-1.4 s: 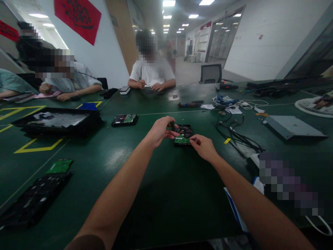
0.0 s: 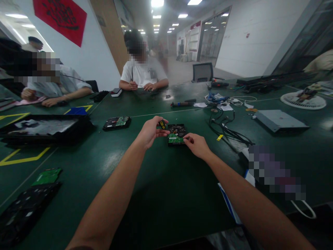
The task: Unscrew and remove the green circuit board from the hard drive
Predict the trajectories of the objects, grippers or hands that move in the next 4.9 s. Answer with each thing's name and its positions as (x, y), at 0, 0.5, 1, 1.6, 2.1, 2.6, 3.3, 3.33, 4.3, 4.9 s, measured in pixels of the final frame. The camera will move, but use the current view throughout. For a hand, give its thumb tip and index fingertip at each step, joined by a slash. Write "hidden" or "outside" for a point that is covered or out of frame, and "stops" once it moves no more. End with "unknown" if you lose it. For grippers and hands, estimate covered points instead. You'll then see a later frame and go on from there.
left hand: (163, 118)/(167, 121) (164, 120)/(167, 121) (166, 119)/(168, 121) (165, 119)/(169, 122) (165, 118)/(170, 123) (166, 119)/(170, 123) (168, 122)/(172, 124) (168, 122)/(172, 123) (163, 119)/(168, 121) (165, 120)/(170, 122)

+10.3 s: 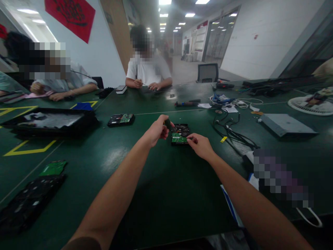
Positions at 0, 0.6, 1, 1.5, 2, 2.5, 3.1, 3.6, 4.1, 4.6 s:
left hand: (167, 116)/(173, 125) (170, 118)/(175, 127) (170, 120)/(172, 126) (170, 118)/(173, 127) (169, 117)/(171, 127) (169, 118)/(172, 126) (173, 119)/(175, 127) (168, 116)/(171, 120) (172, 120)/(173, 113) (175, 125)/(173, 113)

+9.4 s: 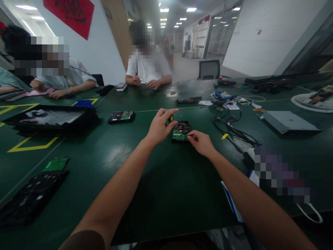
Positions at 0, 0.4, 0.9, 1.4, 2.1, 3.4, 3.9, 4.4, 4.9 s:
left hand: (175, 121)/(178, 110) (175, 122)/(179, 109) (177, 120)/(179, 113) (176, 120)/(179, 111) (174, 120)/(179, 113) (173, 115)/(176, 117) (174, 116)/(174, 115) (171, 118)/(173, 105) (170, 119)/(171, 106)

